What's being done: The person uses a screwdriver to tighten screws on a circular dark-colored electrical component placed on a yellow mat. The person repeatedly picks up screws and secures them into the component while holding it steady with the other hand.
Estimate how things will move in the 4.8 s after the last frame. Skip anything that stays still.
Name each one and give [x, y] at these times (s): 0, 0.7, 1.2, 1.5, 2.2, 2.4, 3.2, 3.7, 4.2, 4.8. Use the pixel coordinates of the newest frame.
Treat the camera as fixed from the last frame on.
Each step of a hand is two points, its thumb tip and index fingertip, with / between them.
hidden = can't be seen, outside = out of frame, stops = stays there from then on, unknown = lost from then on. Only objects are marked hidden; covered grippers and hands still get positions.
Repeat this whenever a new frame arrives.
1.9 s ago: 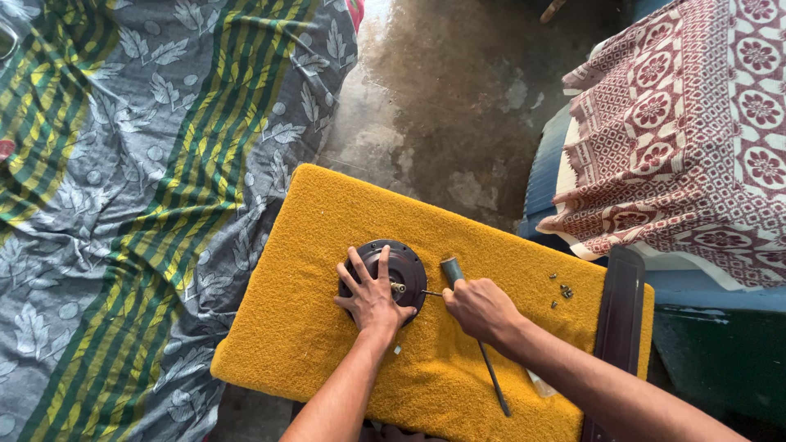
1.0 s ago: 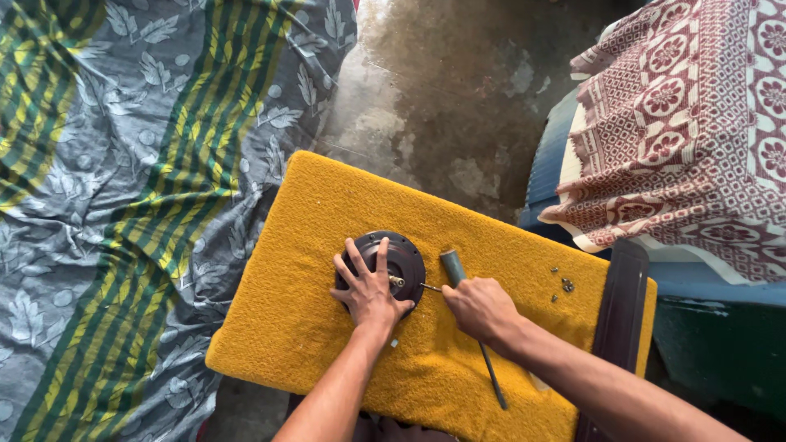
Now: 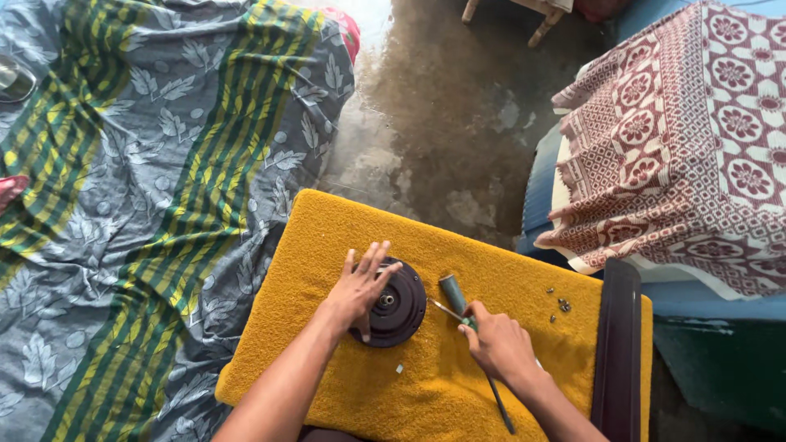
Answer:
green-handled screwdriver: [464, 320] [452, 279] stops
left hand: [364, 341]/[398, 261] [410, 323]/[389, 253] stops
right hand: [463, 327]/[470, 315] [449, 282]/[451, 277] [447, 282]/[449, 279] [447, 282]/[448, 277] [443, 284]/[450, 279] [440, 287]/[457, 289] [445, 282]/[457, 280] [444, 282]/[459, 281] [448, 284]/[467, 294] [441, 282]/[458, 281]

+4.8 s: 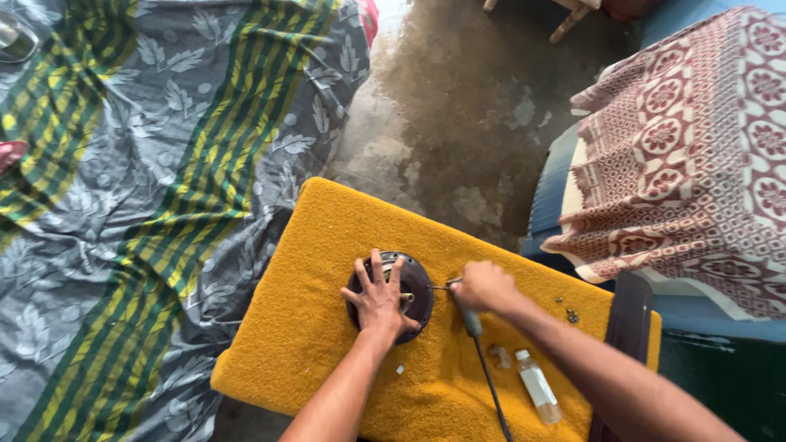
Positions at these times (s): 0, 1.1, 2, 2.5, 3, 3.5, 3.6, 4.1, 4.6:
green-handled screwdriver: [459, 289] [458, 293] [459, 294] [458, 301] [467, 314] [480, 319] [478, 317] [464, 287] [462, 285]
left hand: [415, 327]/[399, 255] [414, 330]/[401, 257] [416, 332]/[405, 258] [413, 336]/[405, 260] [405, 340]/[409, 260] [364, 323]/[382, 244] [377, 333]/[381, 250] [416, 327]/[395, 252] [416, 327]/[396, 252]
right hand: [452, 288]/[468, 287] [461, 296]/[455, 293] [463, 303]/[456, 299] [460, 306]/[457, 305] [465, 316]/[463, 308] [479, 328]/[486, 316] [479, 327]/[487, 316] [467, 298]/[477, 291] [460, 288]/[471, 289]

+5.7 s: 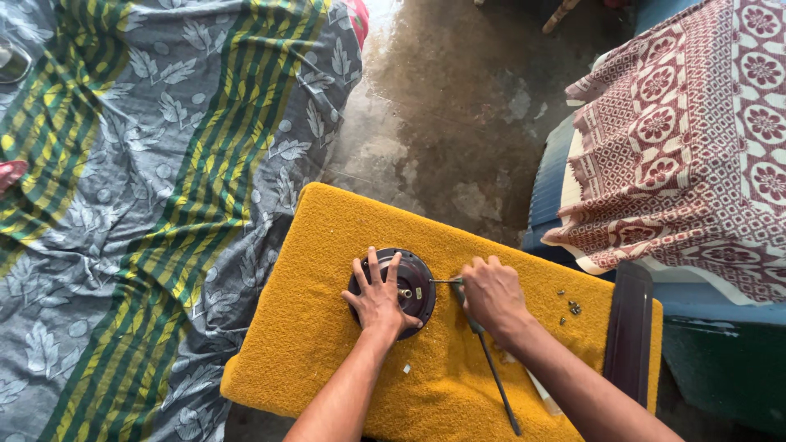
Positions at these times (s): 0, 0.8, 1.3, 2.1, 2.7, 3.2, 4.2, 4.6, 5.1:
green-handled screwdriver: [463, 281] [461, 279] [463, 286] [463, 287] [461, 289] [459, 287] [445, 328] [477, 337] [477, 337]
small metal screw: [562, 320] [562, 320] [562, 320] [562, 320] [562, 320] [562, 320] [562, 320] [546, 313] [525, 304]
left hand: [417, 327]/[397, 252] [418, 327]/[398, 253] [416, 328]/[397, 254] [415, 329]/[395, 256] [417, 331]/[398, 256] [416, 329]/[402, 255] [404, 328]/[386, 253] [403, 326]/[387, 249] [411, 326]/[374, 252]
right hand: [468, 282]/[470, 278] [466, 276]/[471, 270] [464, 289]/[472, 290] [460, 290]/[474, 298] [462, 291]/[462, 283] [462, 290]/[462, 291] [453, 354]/[456, 322] [534, 320]/[543, 307] [517, 307]/[516, 303]

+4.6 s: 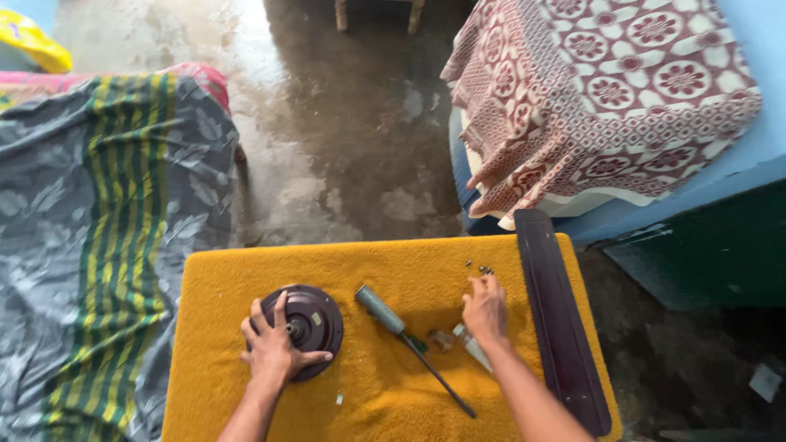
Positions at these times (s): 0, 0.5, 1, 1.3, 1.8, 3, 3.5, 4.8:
green-handled screwdriver: [411, 340] [411, 340] hidden hidden hidden [415, 336] [424, 347] [347, 315]
small metal screw: [452, 293] [431, 292] [333, 317] [331, 318] [332, 317] hidden hidden [306, 327]
left hand: [328, 360]/[285, 292] [337, 356]/[275, 300] [337, 354]/[273, 303] [338, 355]/[276, 303] [337, 356]/[276, 302] [339, 356]/[277, 302] [336, 353]/[274, 303] [341, 353]/[278, 298]
right hand: [467, 298]/[472, 282] [435, 295]/[434, 292] [348, 319]/[343, 313] [346, 320]/[341, 314] [339, 317]/[348, 315] [423, 348]/[424, 333] [453, 335]/[453, 336] [362, 316]/[352, 309]

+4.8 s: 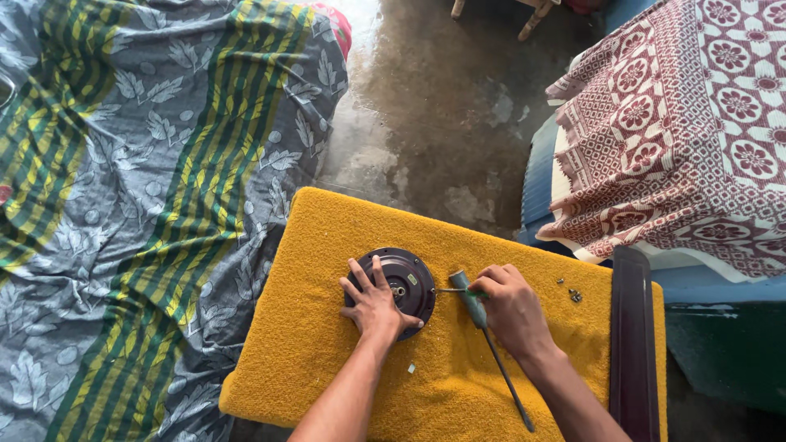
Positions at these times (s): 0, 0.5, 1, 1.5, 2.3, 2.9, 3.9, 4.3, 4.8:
right hand: [479, 297]/[472, 287] [464, 293]/[460, 290] [464, 296]/[457, 292] [462, 294]/[452, 293] [470, 289]/[472, 283] [452, 292]/[476, 300] [468, 289]/[466, 279] [468, 290]/[468, 283] [461, 285]/[461, 280]

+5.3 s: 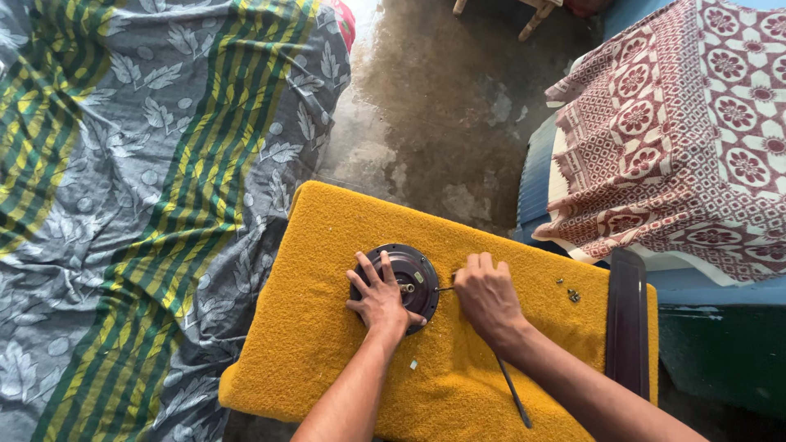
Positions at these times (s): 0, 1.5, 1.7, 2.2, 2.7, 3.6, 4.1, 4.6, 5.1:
green-handled screwdriver: [467, 287] [467, 294] [464, 291] [467, 298] [473, 336] [492, 335] hidden hidden hidden
small metal screw: [560, 280] [560, 280] [560, 280] [560, 280] [560, 280] [535, 277] [442, 275] [427, 275] [427, 281]
left hand: [424, 322]/[381, 250] [420, 321]/[383, 248] [421, 321]/[384, 248] [418, 322]/[383, 249] [421, 319]/[374, 252] [421, 307]/[360, 260] [419, 311]/[372, 251] stops
right hand: [470, 276]/[476, 284] [463, 300]/[478, 298] [464, 294]/[472, 296] [465, 305]/[472, 308] [479, 354]/[479, 333] [532, 277]/[531, 271] [440, 279]/[439, 273] [427, 279]/[429, 276] [421, 280]/[435, 284]

